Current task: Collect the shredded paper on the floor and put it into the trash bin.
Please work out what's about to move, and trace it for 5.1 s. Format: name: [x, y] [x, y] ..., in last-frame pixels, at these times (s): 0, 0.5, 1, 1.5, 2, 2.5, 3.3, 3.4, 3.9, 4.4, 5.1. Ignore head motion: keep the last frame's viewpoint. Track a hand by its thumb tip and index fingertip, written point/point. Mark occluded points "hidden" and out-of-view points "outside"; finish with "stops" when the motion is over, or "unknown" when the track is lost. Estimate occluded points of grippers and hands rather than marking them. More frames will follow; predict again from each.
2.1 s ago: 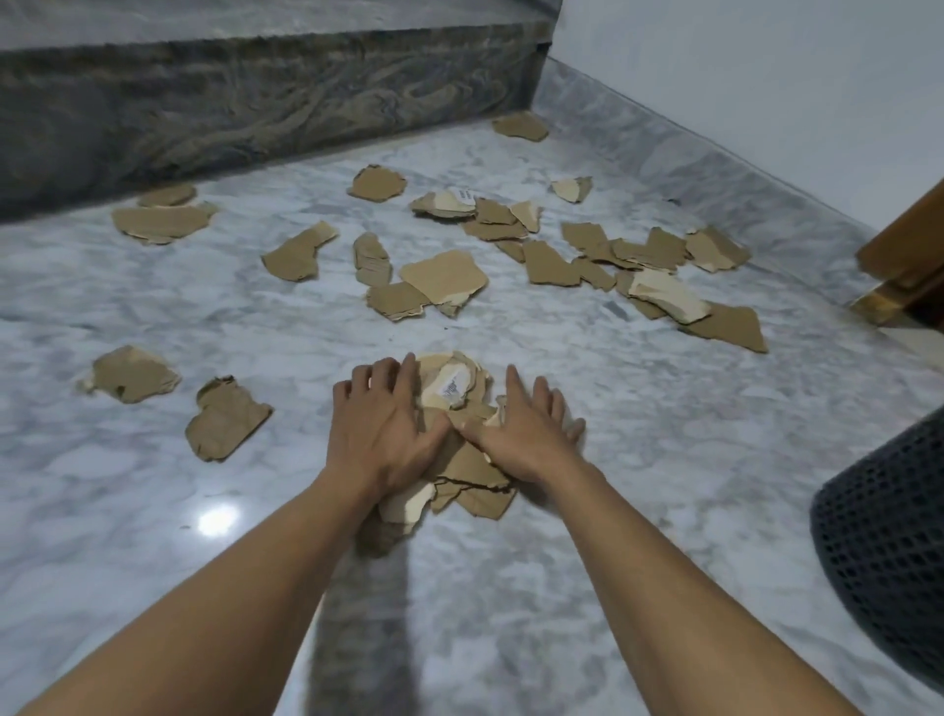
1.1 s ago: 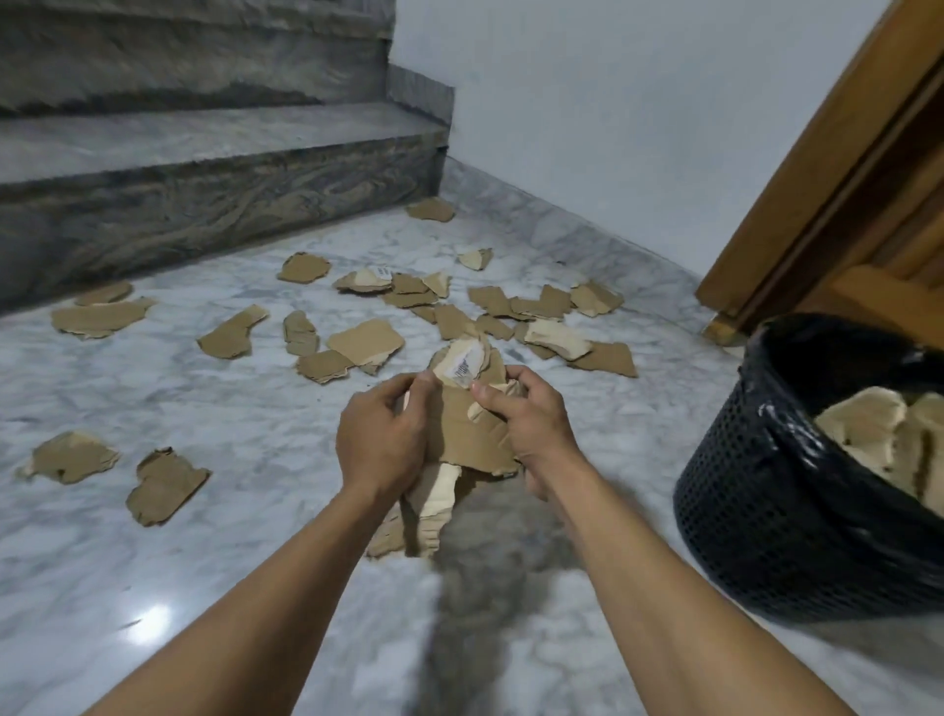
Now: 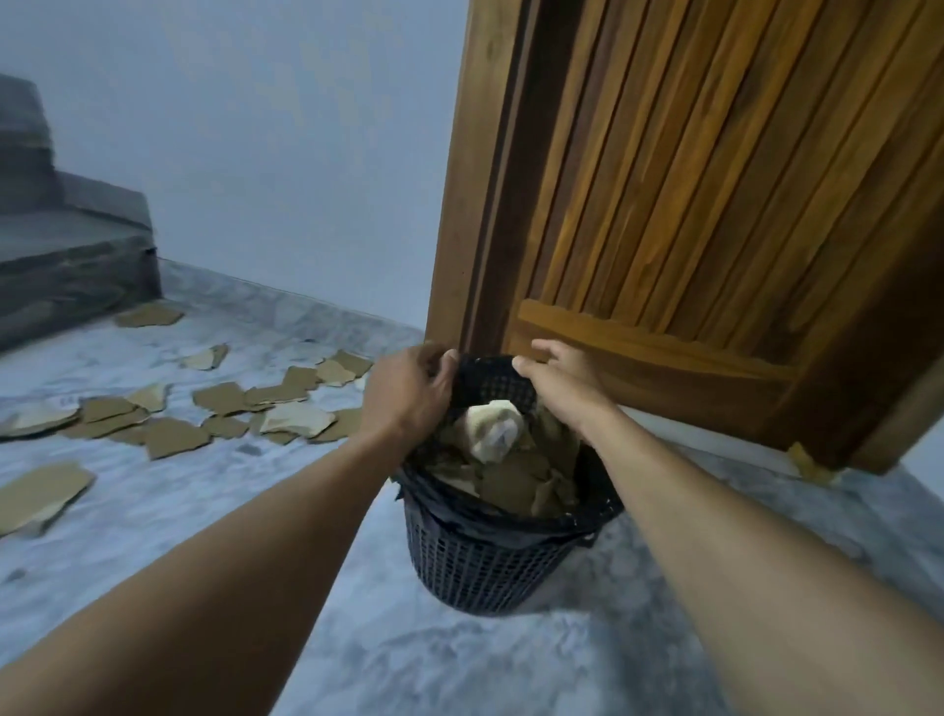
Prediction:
bunch of cardboard scraps with white label: [41, 487] [41, 487] [41, 487] [1, 491] outside outside outside outside outside [183, 371] [520, 388]
left hand: [453, 347]/[454, 353] outside outside outside outside outside outside outside outside [149, 329]/[126, 294] [515, 362]/[502, 324]
right hand: [514, 352]/[527, 338] [128, 516]/[181, 466] outside outside outside outside/[47, 367] outside outside/[4, 441] outside/[33, 458] [171, 327]/[237, 293] [541, 358]/[576, 338]

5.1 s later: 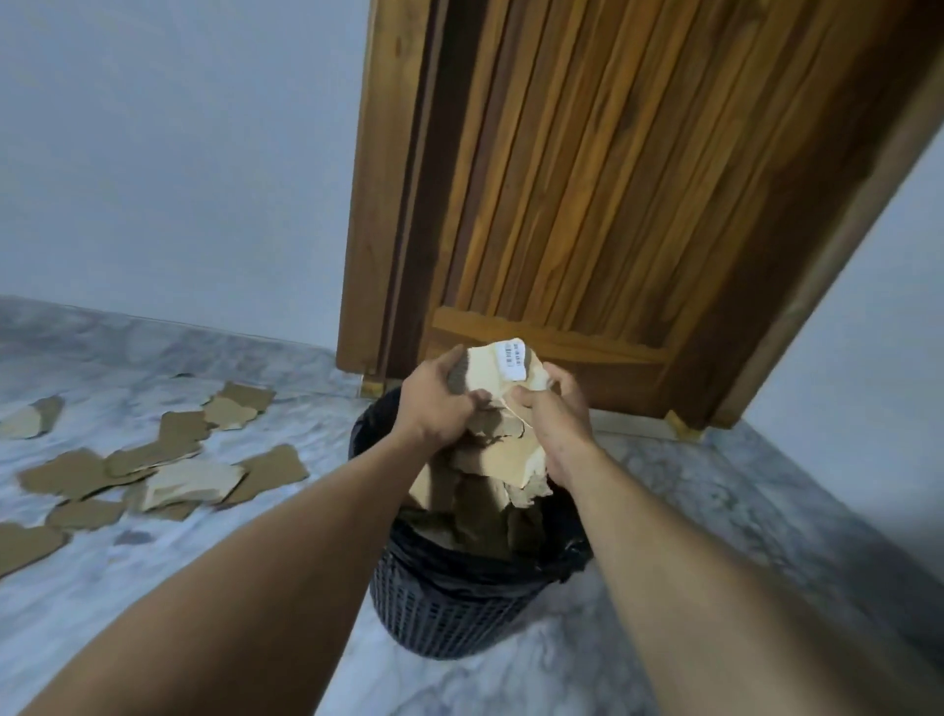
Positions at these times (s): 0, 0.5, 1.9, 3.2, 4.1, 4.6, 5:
bunch of cardboard scraps with white label: [494, 421] [461, 472] stops
bunch of brown and cream cardboard scraps: [184, 481] [184, 481] [184, 481] [159, 497] [221, 584] [207, 629] [234, 653]
small handful of brown cardboard scraps: outside outside outside [58, 492] [84, 550] [100, 565] [88, 592]
left hand: [487, 395]/[462, 352] [264, 418]/[264, 391] outside [108, 475]/[85, 459] [114, 558]/[94, 539] [126, 560]/[73, 553] [108, 581]/[72, 559]
right hand: [513, 388]/[539, 361] [345, 378]/[371, 345] outside [141, 450]/[174, 434] [222, 511]/[269, 490] [201, 549]/[262, 529] [236, 563]/[291, 545]

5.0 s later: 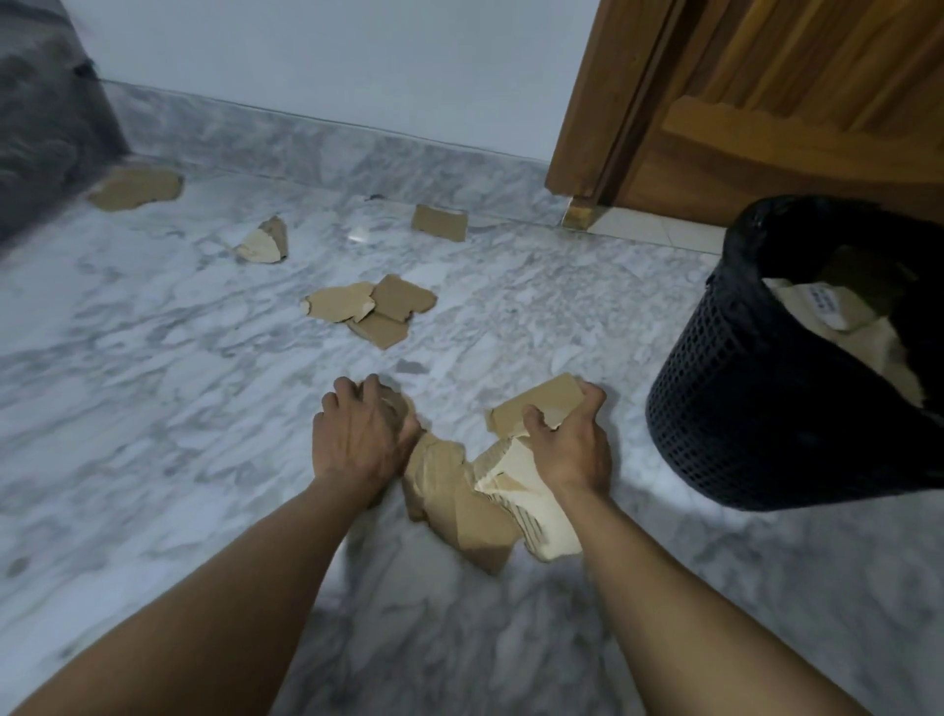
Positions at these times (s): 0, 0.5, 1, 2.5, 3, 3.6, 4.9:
bunch of brown and cream cardboard scraps: [516, 475] [543, 486] [515, 519] [889, 361] [889, 361] hidden hidden
small handful of brown cardboard scraps: [389, 413] [395, 464] [394, 485] [854, 313] hidden hidden hidden
handful of leftover cardboard scraps: hidden hidden hidden hidden hidden [305, 399] [181, 194]
stack of flat brown cardboard scraps: [372, 307] [372, 307] [372, 307] [372, 307] [372, 307] [372, 307] [395, 236]
left hand: [416, 407]/[371, 384] [426, 452]/[393, 428] [426, 489]/[376, 462] [906, 226]/[844, 199] [412, 470]/[383, 414] [309, 377]/[282, 321] [238, 212]/[190, 185]
right hand: [533, 402]/[580, 389] [565, 415]/[616, 397] [532, 457]/[580, 432] outside [589, 311]/[607, 251] [376, 396]/[391, 345] [358, 223]/[409, 196]

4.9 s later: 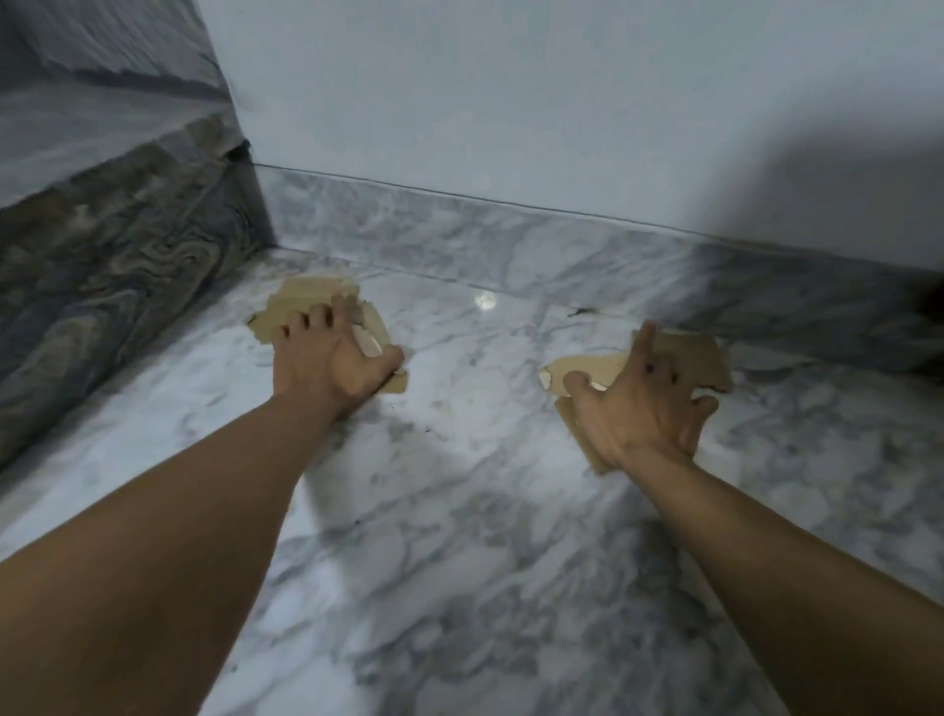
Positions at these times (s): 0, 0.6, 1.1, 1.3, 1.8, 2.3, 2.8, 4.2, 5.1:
handful of leftover cardboard scraps: [327, 317] [481, 480] [564, 711] outside outside outside outside outside outside
stack of flat brown cardboard scraps: [627, 387] [643, 503] outside outside outside outside outside outside outside
left hand: [399, 345]/[340, 298] [585, 568]/[500, 491] outside/[551, 699] outside outside outside outside outside outside
right hand: [574, 367]/[657, 323] [605, 526]/[660, 471] outside outside outside outside outside outside outside

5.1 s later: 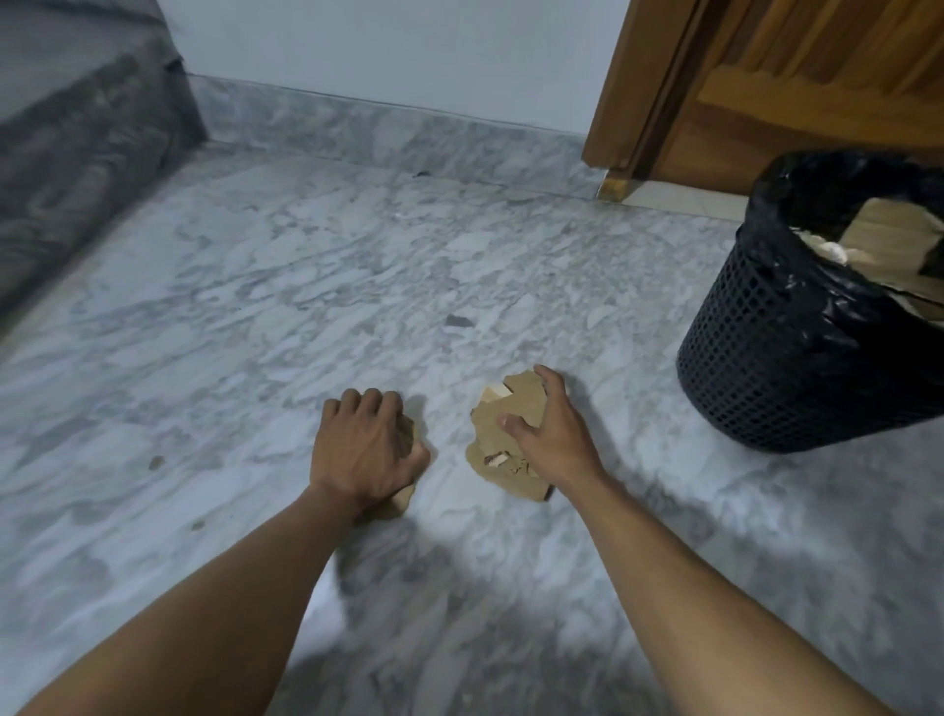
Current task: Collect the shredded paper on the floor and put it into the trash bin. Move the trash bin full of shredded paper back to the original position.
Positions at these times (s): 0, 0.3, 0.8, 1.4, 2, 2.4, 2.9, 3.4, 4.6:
handful of leftover cardboard scraps: [401, 465] [390, 464] [392, 460] [548, 207] [863, 264] hidden hidden hidden hidden
stack of flat brown cardboard scraps: [510, 431] [506, 433] [528, 428] [812, 166] outside stops
left hand: [420, 444]/[386, 429] [418, 433]/[384, 410] [426, 425]/[387, 395] [627, 132]/[569, 107] outside/[927, 144] [766, 218]/[786, 170] [878, 179]/[926, 130] unknown
right hand: [505, 411]/[537, 365] [498, 411]/[528, 365] [525, 400]/[540, 367] [789, 103]/[796, 64] outside outside outside unknown

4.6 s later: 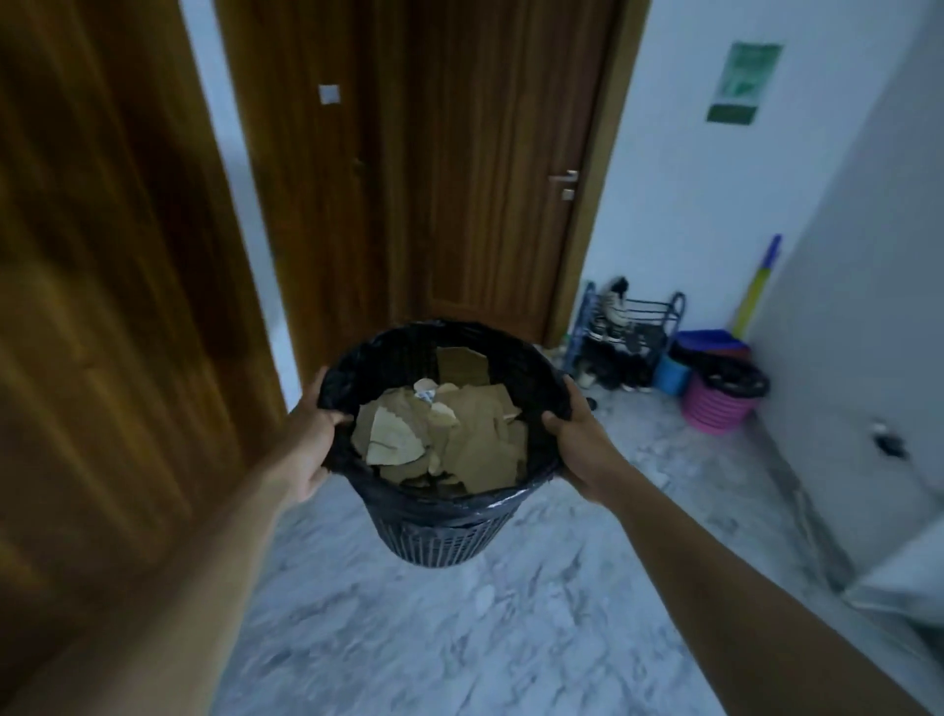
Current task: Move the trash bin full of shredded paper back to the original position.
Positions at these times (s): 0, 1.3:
left hand: [347, 413]/[336, 383] [685, 308]/[701, 295]
right hand: [545, 414]/[558, 371] [767, 353]/[782, 355]

